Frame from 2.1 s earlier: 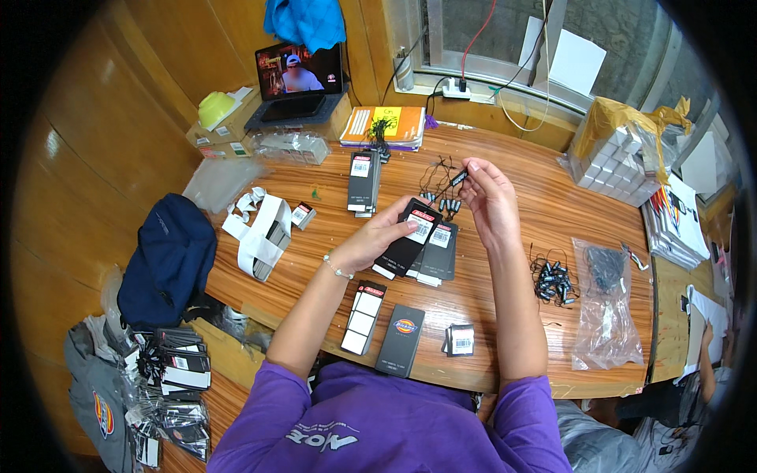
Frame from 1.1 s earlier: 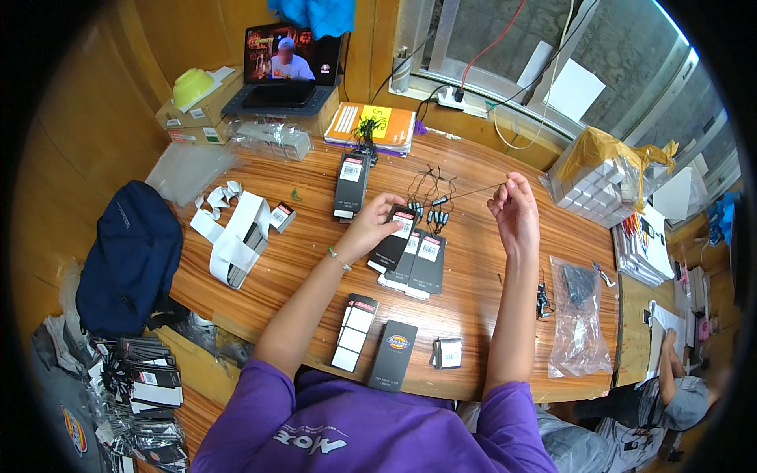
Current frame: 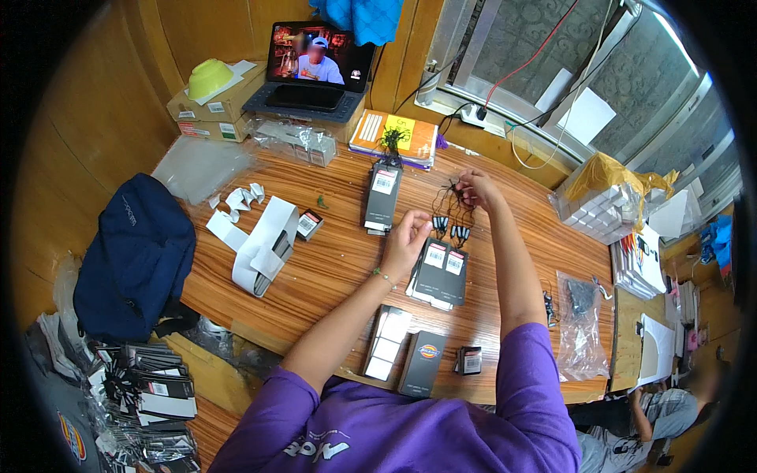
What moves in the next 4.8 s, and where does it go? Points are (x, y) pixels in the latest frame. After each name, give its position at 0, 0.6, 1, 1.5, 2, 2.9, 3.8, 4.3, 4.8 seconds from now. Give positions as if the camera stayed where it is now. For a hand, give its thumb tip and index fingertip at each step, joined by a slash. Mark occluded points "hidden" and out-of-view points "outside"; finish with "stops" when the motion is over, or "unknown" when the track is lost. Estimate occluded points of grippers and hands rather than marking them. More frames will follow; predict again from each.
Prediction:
black Dickies logo hang tag: (422, 363) (422, 363) (422, 363) (426, 361) (434, 363) (454, 363) (476, 331) (480, 324) (452, 284)
small barcode tag: (471, 359) (471, 359) (471, 356) (480, 353) (452, 362) (460, 362) (482, 332) (486, 323) (447, 270)
black cord with plastic seal: hidden hidden hidden hidden hidden (560, 311) (506, 302) (484, 285) (482, 268)
left hand: (429, 225)/(427, 220) (441, 232)/(437, 233) (418, 365)/(428, 322) (419, 366)/(429, 329) (431, 361)/(437, 337) (442, 357)/(447, 347) (480, 327)/(483, 316) (477, 313)/(486, 299) (428, 258)/(434, 244)
right hand: (460, 174)/(460, 174) (482, 321)/(482, 307) (469, 359)/(474, 340) (481, 349)/(479, 338) (448, 363)/(457, 349) (563, 318)/(563, 319) (518, 304)/(514, 298) (487, 288)/(482, 279) (506, 273)/(498, 266)

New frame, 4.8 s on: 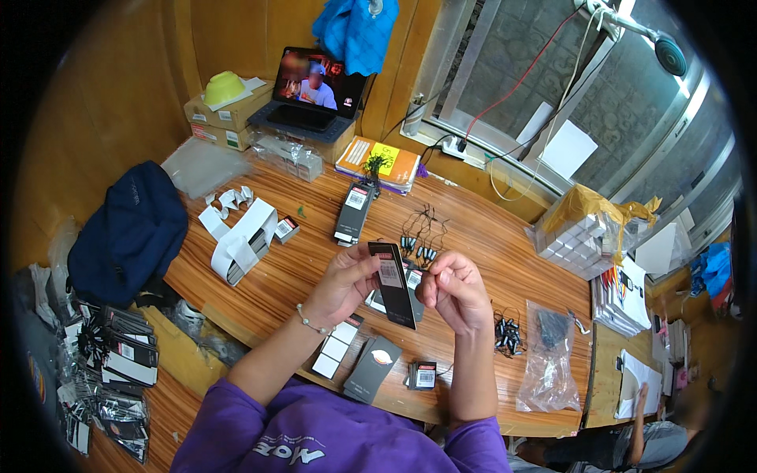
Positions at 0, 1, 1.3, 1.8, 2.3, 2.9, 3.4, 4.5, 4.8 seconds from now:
black Dickies logo hang tag: (394, 285) (398, 266) (399, 271) (406, 270) (406, 272) (406, 270) (402, 267) (403, 280) (409, 271)
small barcode tag: (388, 270) (400, 262) (403, 265) hidden hidden hidden hidden (407, 275) hidden
black cord with plastic seal: (421, 270) (447, 283) hidden hidden hidden hidden hidden hidden hidden
left hand: (376, 261)/(383, 249) (393, 261)/(392, 248) (395, 263)/(394, 252) (404, 273)/(404, 263) (405, 272)/(405, 265) (405, 273)/(407, 262) (400, 267)/(404, 257) (405, 272)/(406, 260) (399, 274)/(411, 266)
right hand: (444, 276)/(437, 269) (445, 260)/(450, 245) (418, 270)/(430, 252) (421, 271)/(428, 256) (420, 274)/(430, 258) (417, 268)/(424, 257) (414, 262)/(420, 252) (416, 270)/(420, 260) (422, 263)/(418, 258)

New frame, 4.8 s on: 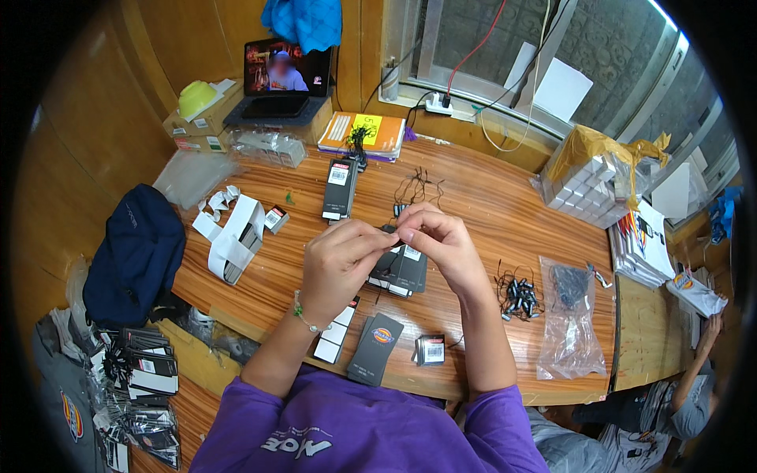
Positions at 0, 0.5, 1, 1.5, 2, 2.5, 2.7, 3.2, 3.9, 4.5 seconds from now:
black Dickies logo hang tag: (390, 242) (427, 268) (430, 278) (417, 286) (405, 293) (406, 306) (402, 309) (390, 318) (409, 268) (369, 265)
small barcode tag: hidden hidden hidden hidden hidden hidden hidden hidden (402, 261) (368, 256)
black cord with plastic seal: hidden (436, 244) (430, 252) hidden hidden hidden hidden hidden (393, 259) (375, 228)
long tag with white labels: (335, 331) (335, 331) (338, 325) (358, 288) (398, 268) (389, 286) (398, 292) (417, 333) hidden hidden
left hand: (382, 247)/(391, 237) (384, 283)/(386, 246) (340, 314)/(342, 288) (354, 269)/(352, 259) (378, 266)/(377, 253) (375, 267)/(373, 254) (373, 269)/(373, 257) (370, 283)/(387, 277) (354, 254)/(370, 249) (361, 239)/(354, 227)
right hand: (405, 232)/(400, 227) (471, 204)/(456, 198) (442, 229)/(444, 199) (387, 271)/(385, 244) (400, 261)/(402, 235) (394, 259)/(400, 239) (393, 259)/(397, 240) (391, 260)/(383, 257) (487, 169)/(478, 173) (400, 217)/(398, 203)

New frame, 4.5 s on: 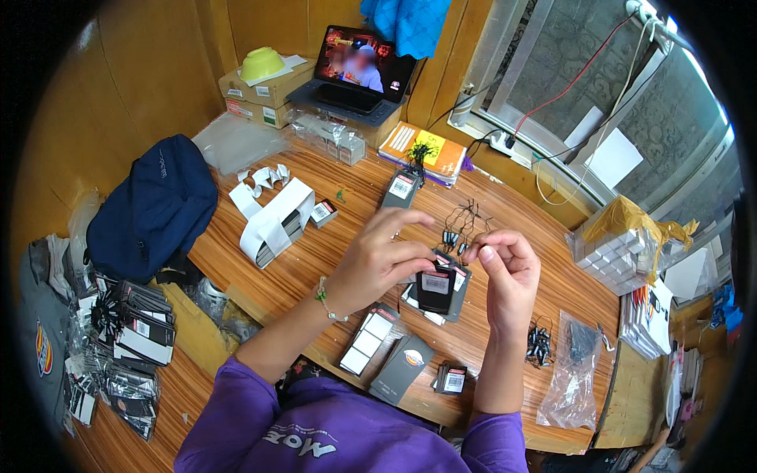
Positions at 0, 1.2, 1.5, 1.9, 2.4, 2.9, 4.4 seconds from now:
black Dickies logo hang tag: (435, 290) (413, 274) (406, 283) (391, 283) (388, 286) (420, 260) (416, 279)
small barcode tag: (436, 281) hidden hidden hidden hidden hidden (428, 267)
black cord with plastic seal: (450, 255) (416, 261) (411, 264) (405, 266) (409, 259) (454, 218) (450, 238)
left hand: (430, 261)/(426, 248) (411, 254)/(407, 256) (409, 255)/(401, 260) (407, 254)/(400, 260) (404, 251)/(405, 249) (439, 282)/(431, 239) (443, 275)/(445, 256)
right hand: (480, 251)/(479, 237) (423, 273)/(430, 245) (418, 273)/(425, 251) (413, 269)/(420, 253) (406, 270)/(410, 252) (454, 225)/(437, 233) (486, 198)/(478, 208)

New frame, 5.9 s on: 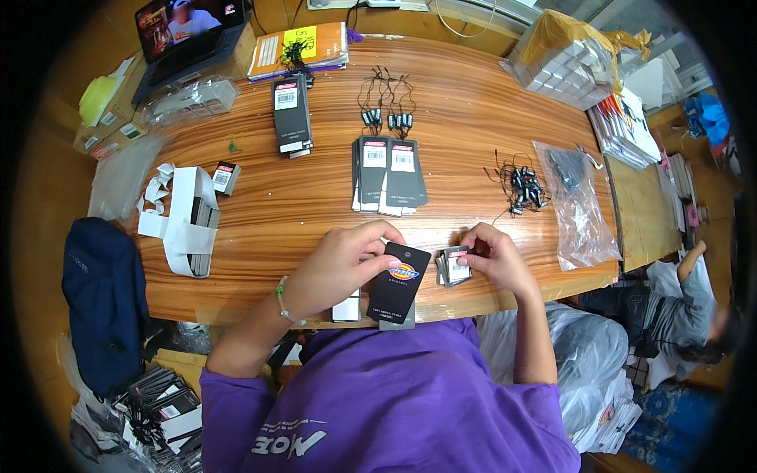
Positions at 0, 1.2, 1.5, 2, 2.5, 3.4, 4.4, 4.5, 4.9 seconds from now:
black Dickies logo hang tag: (399, 284) (396, 255) (398, 254) (396, 252) (399, 244) (364, 212) (321, 179) (321, 179) (317, 169)
small barcode tag: (457, 265) (398, 236) (398, 238) (394, 231) (393, 229) (355, 199) (314, 173) stops
black cord with plastic seal: hidden (517, 208) (524, 208) (531, 199) (503, 170) (380, 118) (337, 157) (337, 157) (327, 161)
left hand: (396, 264)/(399, 250) (381, 236)/(386, 213) (381, 237)/(388, 217) (381, 229)/(386, 208) (385, 230)/(396, 216) (349, 194)/(357, 176) (309, 179)/(306, 156) (310, 180)/(307, 157) (312, 178)/(310, 151)
right hand: (462, 262)/(467, 249) (528, 211)/(528, 208) (531, 200)/(533, 201) (538, 195)/(539, 198) (535, 137)/(527, 136) (430, 70)/(416, 53) (342, 174)/(342, 149) (342, 174)/(342, 149) (340, 165)/(335, 148)

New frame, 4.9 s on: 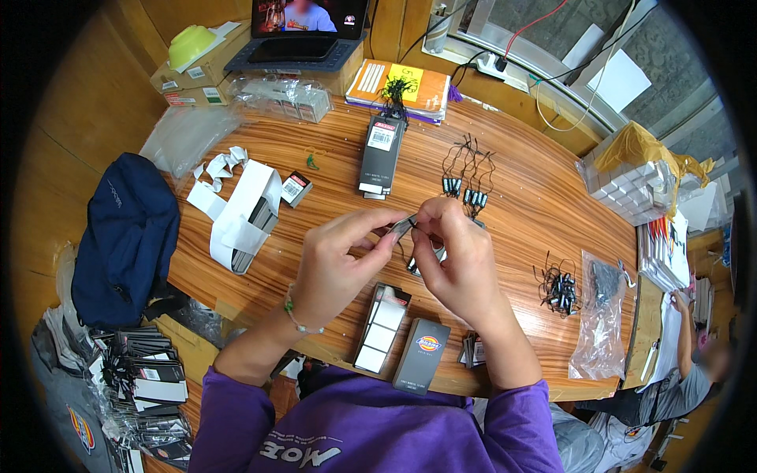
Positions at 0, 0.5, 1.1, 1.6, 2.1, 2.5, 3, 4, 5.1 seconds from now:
black Dickies logo hang tag: (400, 231) (391, 238) (393, 249) (393, 250) (408, 245) (431, 262) (486, 251) (412, 263) (399, 253)
black cord with plastic seal: (412, 227) (411, 226) hidden hidden hidden (459, 229) (517, 235) hidden (408, 226)
long tag with white labels: (382, 331) (382, 331) (382, 331) (382, 331) (382, 331) (382, 331) (384, 327) (397, 251) (410, 234)
left hand: (392, 237)/(400, 212) (393, 243)/(404, 217) (389, 238)/(398, 216) (389, 236)/(396, 214) (388, 245)/(404, 233) (404, 261)/(414, 248) (385, 320)/(390, 278) (389, 239)/(384, 226) (396, 245)/(393, 231)
right hand: (421, 234)/(426, 220) (411, 233)/(423, 212) (416, 234)/(417, 213) (419, 231)/(422, 207) (418, 235)/(410, 232) (520, 180)/(508, 181) (558, 205)/(550, 193) (424, 241)/(427, 220) (412, 232)/(424, 213)

